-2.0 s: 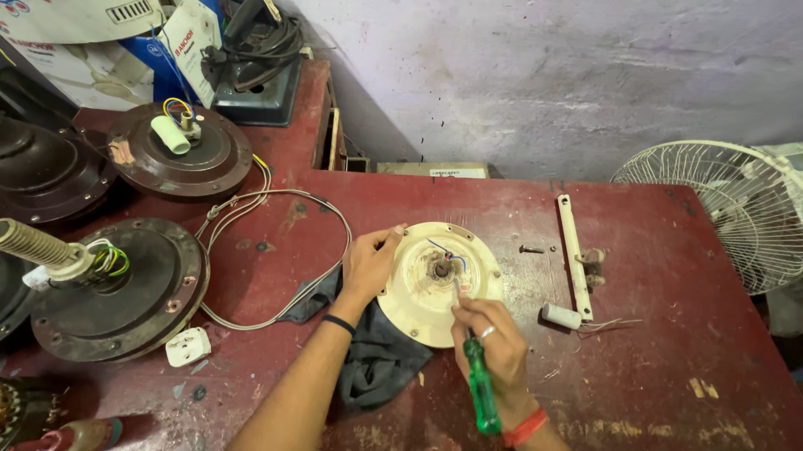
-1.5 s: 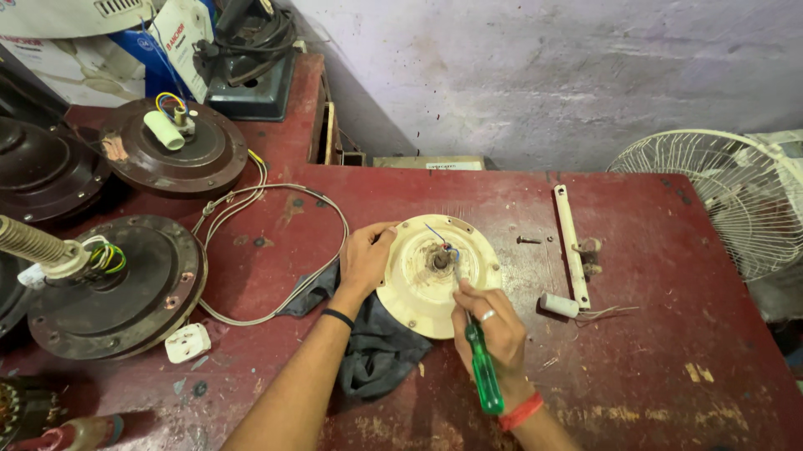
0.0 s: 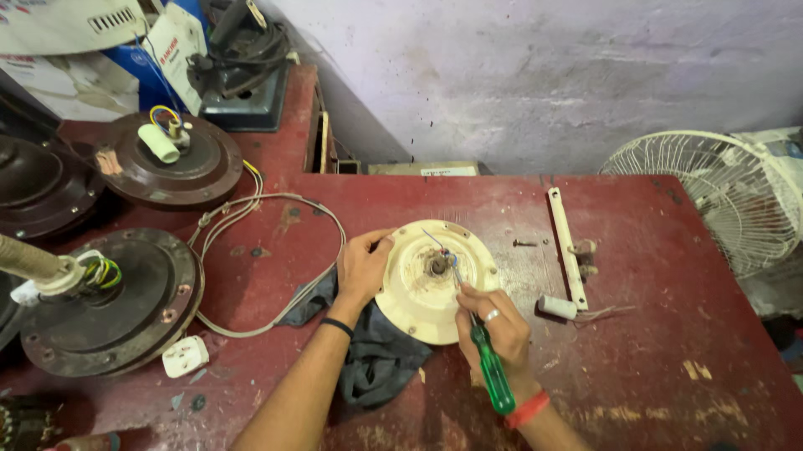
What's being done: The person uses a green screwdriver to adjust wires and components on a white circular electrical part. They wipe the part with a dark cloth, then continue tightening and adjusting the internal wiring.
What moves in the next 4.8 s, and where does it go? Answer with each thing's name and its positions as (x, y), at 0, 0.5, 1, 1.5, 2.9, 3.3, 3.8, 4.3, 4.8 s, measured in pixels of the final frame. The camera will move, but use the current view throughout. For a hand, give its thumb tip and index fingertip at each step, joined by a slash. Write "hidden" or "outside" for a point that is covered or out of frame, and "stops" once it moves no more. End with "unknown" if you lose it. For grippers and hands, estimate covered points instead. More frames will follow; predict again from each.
green-handled screwdriver: (479, 336) (484, 358) (476, 330) (488, 359) (490, 354) (494, 361) (489, 337) (481, 357) (474, 329)

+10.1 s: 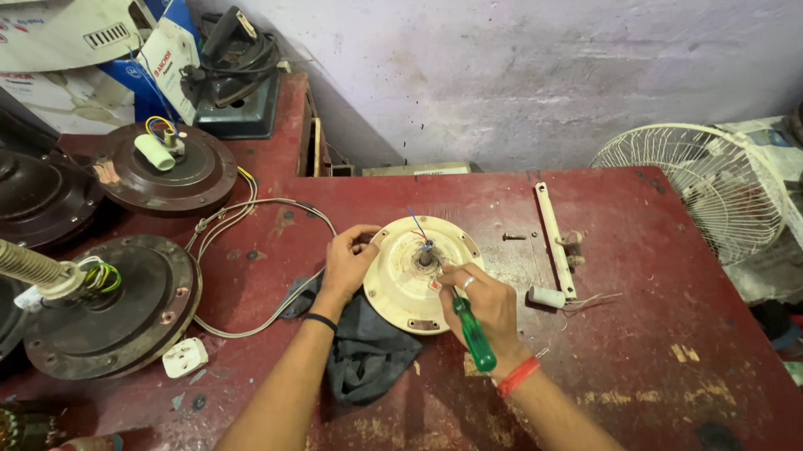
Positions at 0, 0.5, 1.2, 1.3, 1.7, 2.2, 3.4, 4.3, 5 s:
green-handled screwdriver: (460, 308) (467, 324) (466, 314) (460, 302) (459, 293) (464, 332) (465, 305) (470, 318) (470, 312)

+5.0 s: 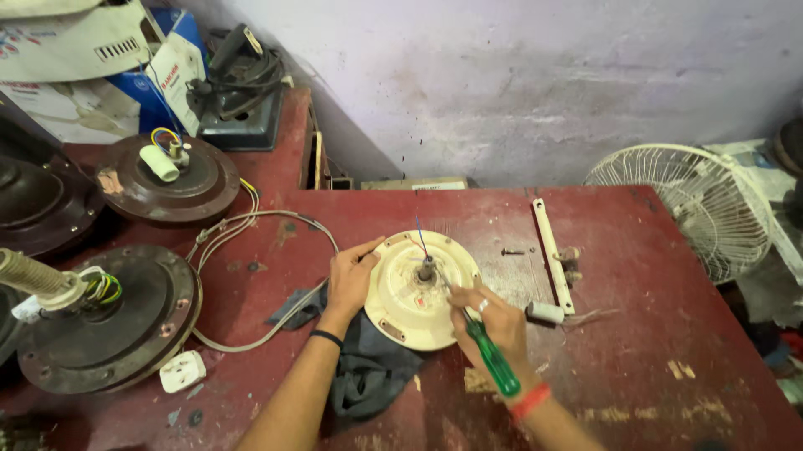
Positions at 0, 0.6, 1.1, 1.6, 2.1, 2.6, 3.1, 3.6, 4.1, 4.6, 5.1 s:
green-handled screwdriver: (476, 330) (552, 264) (505, 325) (492, 332) stops
dark grey cloth: (366, 360) (366, 360) (364, 390) (496, 350) (446, 223) (491, 300) (469, 344) (438, 354) (426, 361) (433, 293) (442, 249)
left hand: (375, 253)/(381, 237) (376, 255)/(379, 241) (368, 362)/(354, 327) (405, 315)/(396, 278) (448, 323)/(383, 240) (446, 323)/(385, 241) (443, 318)/(381, 247) (366, 268)/(360, 274) (371, 289)/(377, 299) (368, 281)/(376, 292) (378, 249)/(376, 254)
right hand: (455, 302)/(452, 294) (522, 275)/(524, 276) (503, 349)/(516, 343) (499, 329)/(521, 287) (438, 255)/(433, 250) (467, 273)/(450, 261) (457, 301)/(448, 285) (443, 327)/(437, 302) (433, 307)/(428, 287) (463, 249)/(467, 231) (414, 271)/(393, 261)

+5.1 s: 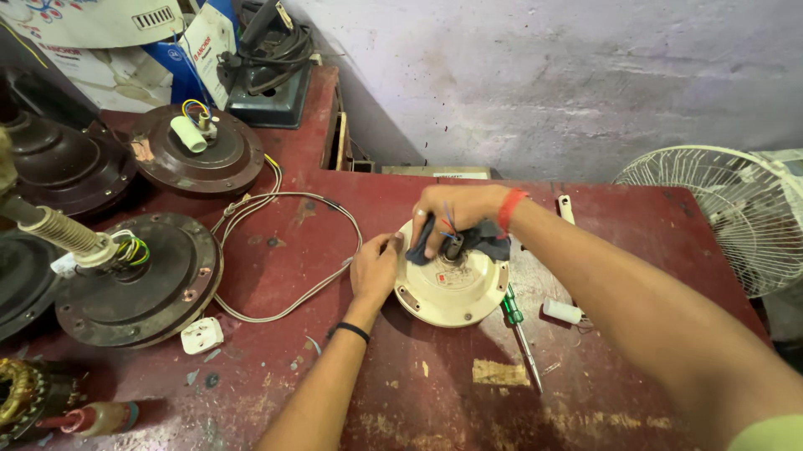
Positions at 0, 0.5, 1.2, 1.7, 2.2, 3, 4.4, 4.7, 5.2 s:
green-handled screwdriver: (517, 328) (517, 328) hidden hidden (524, 319) (549, 211) (496, 193) (503, 199) (510, 204)
dark grey cloth: (464, 238) (486, 268) (461, 296) (445, 310) (419, 357) stops
left hand: (398, 234)/(395, 239) (397, 234)/(395, 238) (394, 237)/(393, 239) (395, 240)/(393, 239) (396, 260)/(391, 248) (470, 280)/(435, 232) (469, 282)/(439, 241) stops
right hand: (433, 259)/(413, 247) (467, 244)/(454, 228) (482, 259)/(485, 245) (478, 290)/(480, 267) (504, 339)/(519, 327) (502, 235)/(504, 234) (476, 228)/(478, 224) (477, 231)/(482, 229) (479, 235)/(486, 234)

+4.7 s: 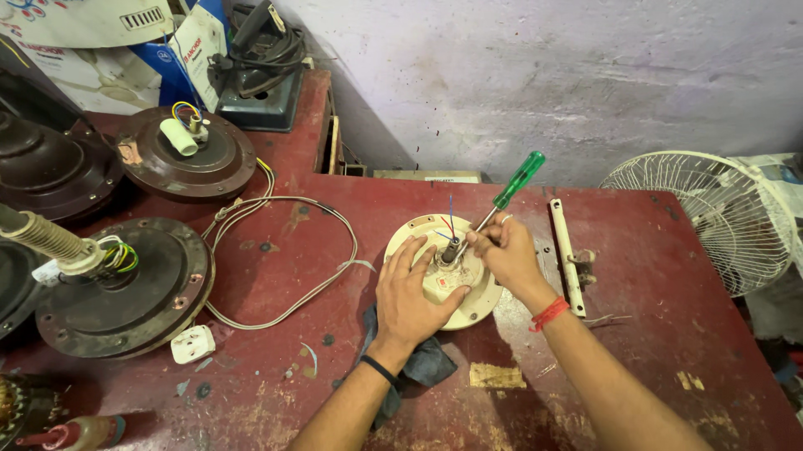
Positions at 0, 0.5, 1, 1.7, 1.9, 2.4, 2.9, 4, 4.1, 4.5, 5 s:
green-handled screwdriver: (498, 208) (504, 213) (507, 218) (511, 222) (516, 224) (517, 230) (523, 240) (519, 233) (512, 230) (496, 227) (506, 218)
left hand: (464, 290)/(434, 249) (463, 290)/(434, 249) (462, 289)/(435, 249) (462, 289)/(434, 248) (462, 289)/(433, 249) (459, 290)/(435, 251) (385, 258)/(378, 249) (388, 271)/(387, 264) (388, 270)/(383, 258) (387, 269)/(381, 250) (385, 273)/(382, 251)
right hand: (470, 238)/(476, 236) (472, 242)/(479, 240) (472, 246)/(478, 242) (474, 245)/(479, 241) (479, 248)/(485, 244) (473, 251)/(479, 248) (474, 253)/(484, 253) (473, 250)/(482, 251) (471, 252)/(478, 247) (466, 255)/(471, 249) (469, 243)/(475, 242)

